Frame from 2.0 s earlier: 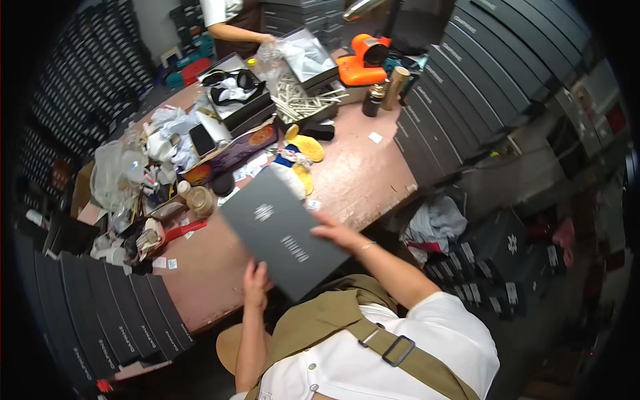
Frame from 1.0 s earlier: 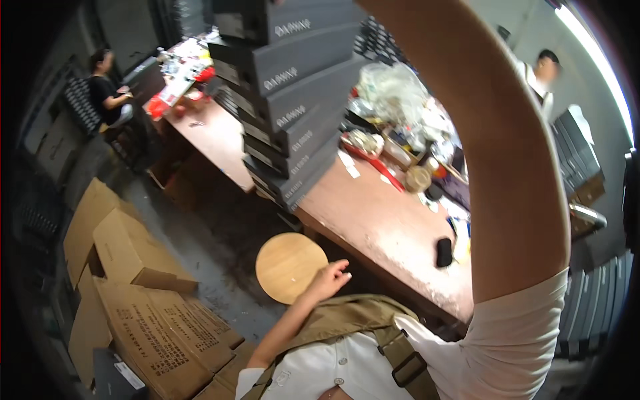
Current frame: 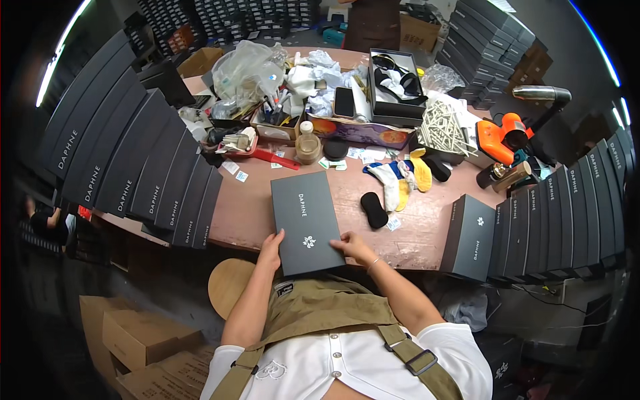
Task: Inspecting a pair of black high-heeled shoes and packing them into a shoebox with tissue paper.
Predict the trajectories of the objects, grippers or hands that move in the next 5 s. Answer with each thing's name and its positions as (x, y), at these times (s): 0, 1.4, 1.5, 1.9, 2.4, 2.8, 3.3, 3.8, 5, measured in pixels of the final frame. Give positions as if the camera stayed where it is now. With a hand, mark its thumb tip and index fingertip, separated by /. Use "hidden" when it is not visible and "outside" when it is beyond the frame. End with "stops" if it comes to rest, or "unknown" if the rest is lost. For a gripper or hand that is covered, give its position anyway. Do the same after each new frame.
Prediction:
grey shoebox lid: (306, 221) (245, 230) (246, 236) (244, 218) (248, 210) stops
black high-heeled loafer: hidden hidden hidden hidden (309, 229) (286, 218) (263, 237) (255, 235) (300, 225)
white tissue shoe bag: hidden (292, 222) (292, 222) (303, 225) (300, 226) (285, 217) (264, 238) (257, 235) (213, 195)
left hand: (281, 228)/(286, 228) (231, 316)/(225, 312) (227, 274)/(218, 269) (243, 255)/(239, 249) (260, 243)/(256, 219) (250, 212)/(262, 208) (228, 212)/(237, 208) (235, 240)/(241, 223) (221, 217)/(215, 210)
right hand: (331, 241)/(338, 238) (261, 263)/(259, 254) (293, 252)/(292, 240) (308, 256)/(321, 241) (317, 231)/(324, 231) (274, 235)/(271, 224) (298, 244)/(296, 231) (278, 240)/(284, 218) (312, 250)/(321, 236)

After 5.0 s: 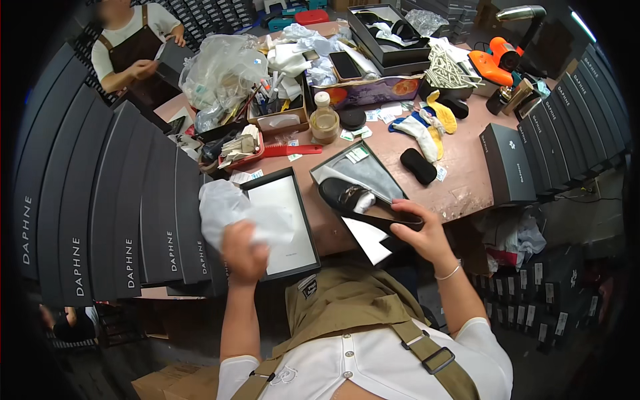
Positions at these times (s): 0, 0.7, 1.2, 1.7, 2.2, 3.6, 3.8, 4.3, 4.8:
black high-heeled loafer: (366, 205) (307, 260) (297, 247) (314, 268) (322, 261) (295, 233) (306, 251) (335, 255) (347, 286)
white tissue shoe bag: (240, 215) (263, 208) stops
white paper toe stuffing: (365, 202) hidden hidden (357, 216) stops
left hand: (266, 237)/(253, 232) (269, 242)/(293, 228) (260, 223)/(289, 219) (278, 239)/(296, 230) (288, 238)/(305, 229) (270, 229)/(231, 196) (275, 261)/(242, 217) (280, 312)/(233, 219) (309, 375)/(281, 366)
right hand: (395, 227)/(395, 208) (306, 257)/(309, 249) (338, 236)/(333, 224) (312, 259)/(315, 256) (318, 250)/(322, 251) (321, 218)/(283, 199) (337, 237)/(315, 210) (301, 271)/(279, 264) (348, 364)/(309, 344)

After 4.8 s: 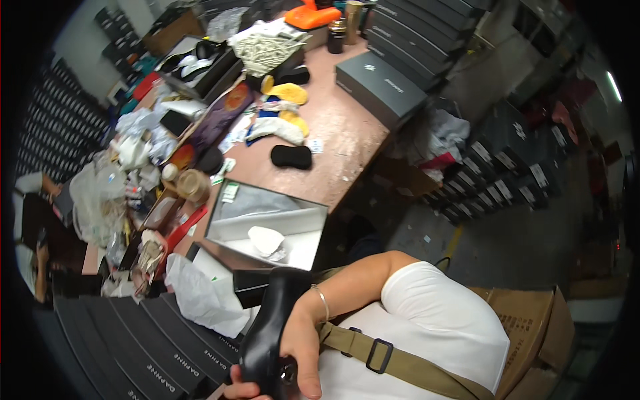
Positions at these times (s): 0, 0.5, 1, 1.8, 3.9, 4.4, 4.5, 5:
black high-heeled loafer: (270, 330) (273, 346) (271, 335) (276, 322) (273, 319) (267, 316) (259, 310) (265, 316)
white paper toe stuffing: (267, 242) (267, 242) (267, 242) (264, 236) (274, 315) hidden hidden hidden
left hand: outside outside/(240, 375) (269, 391)/(246, 368) (217, 294)/(241, 281) (267, 320)/(258, 307) (277, 323)/(259, 304) (263, 314)/(252, 300) (276, 320)/(252, 303)
right hand: (317, 393)/(281, 391) (305, 365)/(272, 371) (266, 357)/(267, 362) (278, 242)/(274, 241) (275, 311)/(247, 301) (265, 309)/(232, 284) (255, 304)/(228, 281) (267, 308)/(239, 286)

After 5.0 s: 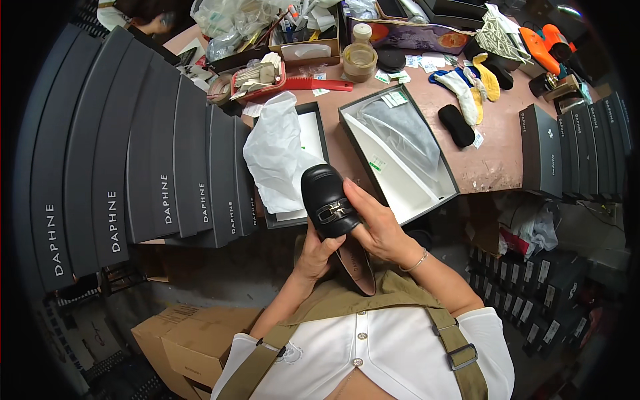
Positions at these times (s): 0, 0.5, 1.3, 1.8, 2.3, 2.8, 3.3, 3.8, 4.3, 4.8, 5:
black high-heeled loafer: (337, 225) (309, 200) (330, 190) (315, 136) (301, 148) (294, 183) (299, 184) (303, 191) (308, 188) (318, 180) (307, 171)
black polishing sponge: (456, 126) (456, 126) (453, 120) (402, 63) (354, 164) (351, 181) (361, 181) (376, 151) (344, 181) (375, 187) (402, 168)
left hand: (342, 238)/(328, 201) (304, 180)/(332, 173) (333, 206)/(339, 191) (326, 134)/(325, 130) (323, 151)/(307, 140) (304, 193)/(290, 175) (300, 191)/(293, 175) (298, 189)/(315, 184) (283, 175)/(305, 164) (299, 181)/(333, 171) (295, 185)/(331, 176)
right hand: (349, 221)/(350, 181) (349, 263)/(343, 215) (453, 132)/(458, 120) (407, 67)/(406, 49) (361, 168)/(350, 153) (340, 199)/(328, 194) (340, 192)/(328, 185) (379, 160)/(367, 143) (355, 194)/(346, 179) (378, 187)/(370, 172) (345, 219)/(335, 192)

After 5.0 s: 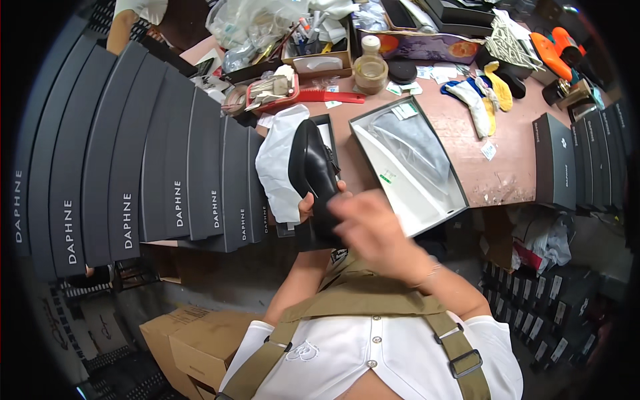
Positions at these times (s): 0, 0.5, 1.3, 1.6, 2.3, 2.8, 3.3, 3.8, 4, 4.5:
black high-heeled loafer: (316, 182) (297, 180) (299, 169) stops
black high-heeled loafer: hidden hidden (421, 161) (362, 155) (371, 190) (483, 151) (377, 177) (372, 204) (367, 211) (332, 193)
white tissue shoe bag: (417, 152) (417, 152) (416, 158) (356, 143) (351, 196) (322, 118) (408, 147) stops
white paper toe stuffing: hidden hidden hidden hidden hidden (475, 135) hidden hidden hidden (397, 174)
black polishing sponge: (411, 181) (466, 145) (467, 129) stops
left hand: (303, 195)/(339, 188) (302, 193)/(309, 185) (407, 201)/(404, 191) (366, 191)/(381, 182) (316, 204)/(328, 197) (329, 168)/(318, 151) (355, 155)/(379, 155) (329, 177)/(367, 174) (324, 190)/(358, 183) (288, 176)/(323, 166)
right hand: (349, 230)/(339, 204) (473, 148)/(472, 133) (428, 141)/(434, 142) (382, 184)/(395, 150) (420, 195)/(415, 162) (502, 185)/(505, 165) (412, 205)/(402, 180) (378, 201)/(380, 196) (369, 208)/(375, 207) (390, 178)/(387, 169)

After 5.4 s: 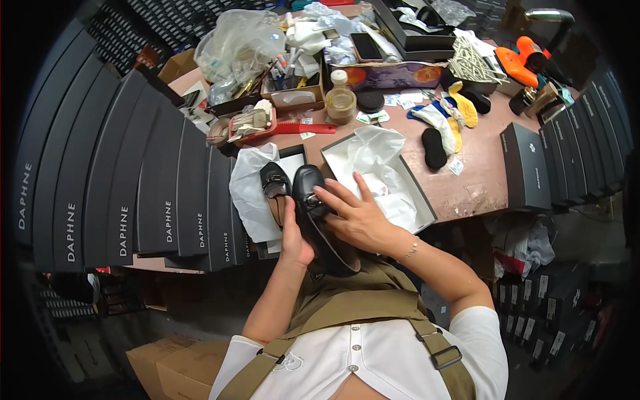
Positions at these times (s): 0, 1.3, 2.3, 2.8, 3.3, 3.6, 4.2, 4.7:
black high-heeled loafer: (323, 220) (315, 206) (360, 265) (347, 299) (347, 303) (358, 301) (367, 293) (304, 250)
left hand: (286, 197)/(315, 189) (272, 247)/(282, 162) (348, 309)/(341, 253) (330, 340)/(348, 284) (323, 355)/(335, 295) (342, 370)/(349, 337) (336, 364)/(334, 355) (267, 205)/(281, 198)
right hand: (338, 228)/(336, 221) (283, 219)/(280, 206) (369, 294)/(349, 274) (374, 310)/(333, 291) (392, 325)/(335, 314) (384, 351)/(333, 335) (398, 353)/(334, 335) (349, 331)/(332, 308)

